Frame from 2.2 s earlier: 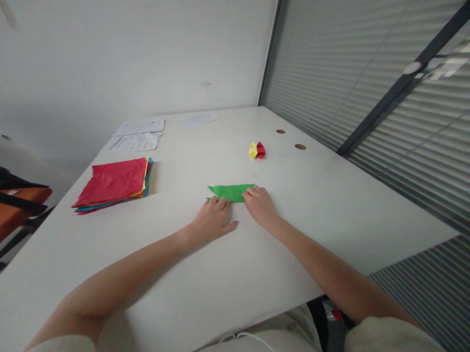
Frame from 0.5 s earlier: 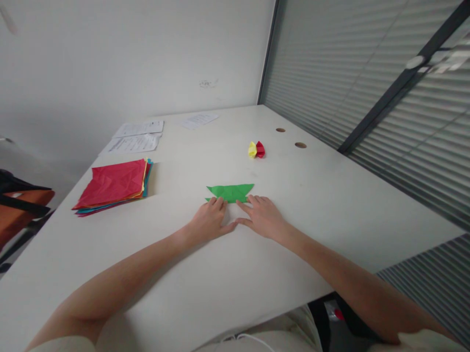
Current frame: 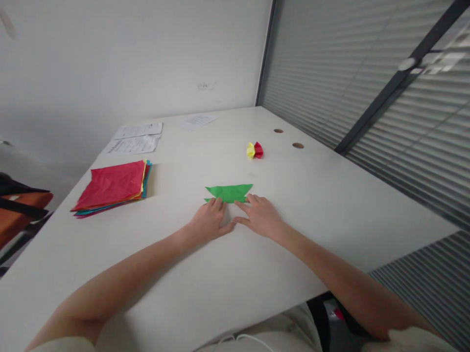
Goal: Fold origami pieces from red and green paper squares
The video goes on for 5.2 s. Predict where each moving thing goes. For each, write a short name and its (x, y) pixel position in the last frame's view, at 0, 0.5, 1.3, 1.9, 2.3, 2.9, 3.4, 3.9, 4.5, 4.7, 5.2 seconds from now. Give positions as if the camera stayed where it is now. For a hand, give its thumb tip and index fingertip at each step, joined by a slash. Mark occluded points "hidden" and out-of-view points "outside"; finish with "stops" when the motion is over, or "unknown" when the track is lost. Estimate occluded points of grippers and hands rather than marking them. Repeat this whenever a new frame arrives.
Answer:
left hand: (234, 222)/(228, 209) (233, 222)/(228, 210) (234, 224)/(231, 205) (235, 224)/(232, 204) (234, 224)/(231, 204) (232, 222)/(226, 206) (226, 214)/(213, 212) (223, 211)/(210, 210) (229, 214)/(226, 206) stops
right hand: (233, 219)/(235, 203) (233, 219)/(234, 202) (245, 212)/(247, 203) (245, 214)/(246, 205) (251, 207)/(252, 206) (240, 218)/(242, 200) (242, 215)/(245, 203) (243, 215)/(245, 203) (245, 213)/(244, 202) (250, 209)/(244, 202) (250, 210)/(245, 203)

